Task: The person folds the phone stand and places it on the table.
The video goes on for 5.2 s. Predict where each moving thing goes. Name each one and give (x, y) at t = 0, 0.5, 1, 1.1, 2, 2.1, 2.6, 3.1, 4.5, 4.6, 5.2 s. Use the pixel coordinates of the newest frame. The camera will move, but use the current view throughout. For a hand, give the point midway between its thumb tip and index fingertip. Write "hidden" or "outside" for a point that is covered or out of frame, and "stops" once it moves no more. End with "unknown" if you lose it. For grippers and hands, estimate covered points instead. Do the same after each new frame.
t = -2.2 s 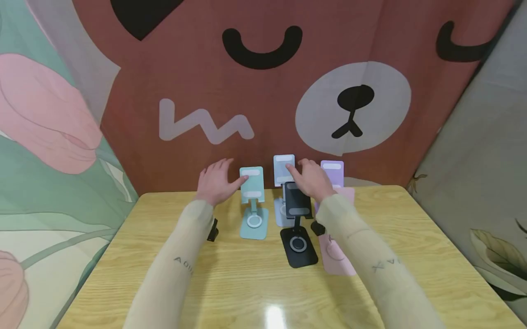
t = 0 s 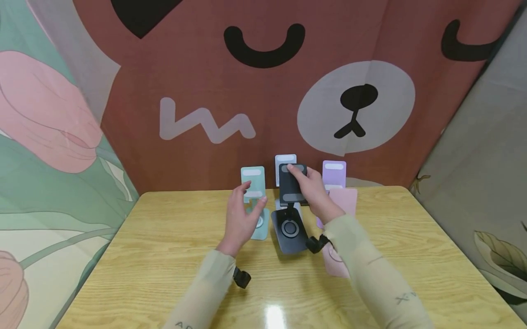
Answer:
black phone stand: (291, 208) (286, 194) (284, 189) (283, 190) (274, 192) (273, 193) (267, 200) stops
left hand: (259, 190) (270, 196) (268, 197) (270, 197) (262, 199) (261, 200) (259, 196) (258, 193) (265, 189) stops
right hand: (292, 169) (293, 155) (291, 150) (289, 151) (279, 161) (277, 164) (268, 177) (268, 179) (270, 185) (271, 186) (278, 181)

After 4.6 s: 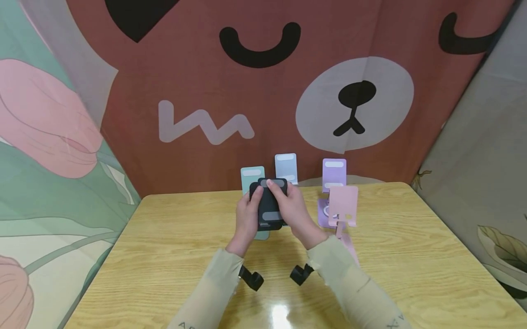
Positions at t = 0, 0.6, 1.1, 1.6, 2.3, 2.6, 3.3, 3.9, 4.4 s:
black phone stand: (269, 204) (270, 201) (271, 202) (270, 204) (271, 208) (272, 208) (272, 208) (258, 200) (230, 199)
left hand: (266, 190) (268, 187) (269, 187) (269, 190) (269, 191) (270, 191) (271, 192) (256, 188) (227, 186)
right hand: (270, 185) (277, 181) (271, 185) (270, 186) (272, 189) (273, 192) (275, 191) (291, 179) (320, 171)

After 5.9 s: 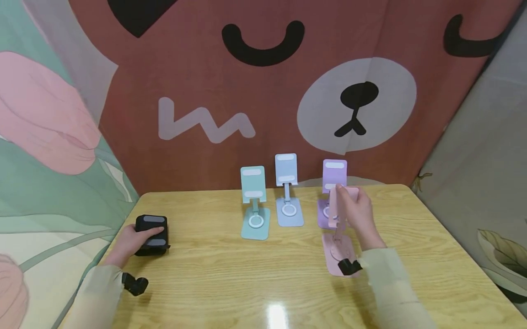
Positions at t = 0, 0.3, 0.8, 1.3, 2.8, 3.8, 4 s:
black phone stand: (152, 235) (147, 238) (144, 242) stops
left hand: (153, 228) (146, 229) (139, 235) (138, 238) (155, 208) (196, 200) (206, 205)

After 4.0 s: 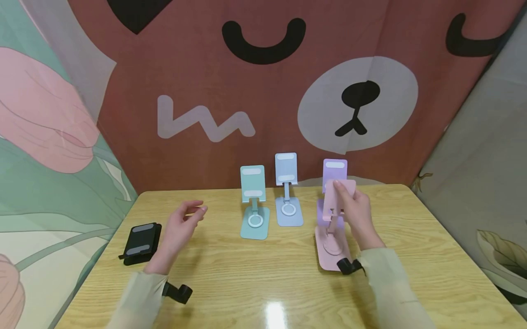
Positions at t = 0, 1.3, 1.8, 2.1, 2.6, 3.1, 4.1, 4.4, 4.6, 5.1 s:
pink phone stand: (334, 224) (314, 208) (297, 211) (292, 214) (286, 216) (283, 216) (272, 216) (269, 216) (266, 219) (263, 222)
left hand: (206, 204) (244, 225) (267, 224) (276, 224) (276, 219) (271, 218) (261, 213) (257, 207) stops
right hand: (340, 186) (317, 165) (299, 170) (295, 171) (290, 174) (287, 175) (277, 183) (272, 189) (269, 194) (266, 202)

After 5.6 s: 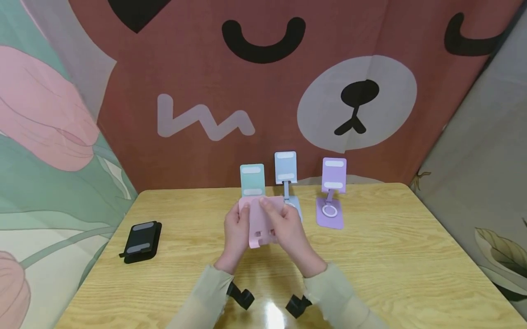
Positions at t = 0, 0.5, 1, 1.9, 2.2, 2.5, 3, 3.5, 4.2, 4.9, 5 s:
left hand: (252, 203) (253, 202) (258, 203) (267, 202) stops
right hand: (264, 203) (265, 196) (265, 199) (273, 190) (272, 192) (272, 193) stops

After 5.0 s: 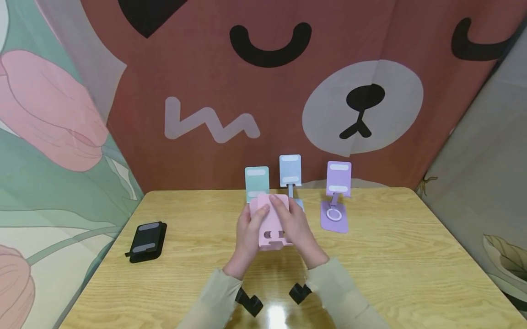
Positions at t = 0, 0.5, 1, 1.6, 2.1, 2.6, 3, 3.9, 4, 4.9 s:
pink phone stand: (271, 221) (272, 223) (273, 225) (274, 225) (273, 224) (273, 224) (266, 218) (237, 218) (231, 218) (199, 232)
left hand: (269, 205) (269, 206) (270, 207) (271, 208) (271, 209) (270, 207) (262, 204) (234, 203) (228, 205) (195, 218)
right hand: (276, 199) (277, 202) (277, 205) (277, 206) (277, 205) (277, 204) (283, 198) (317, 186) (323, 184) (346, 177)

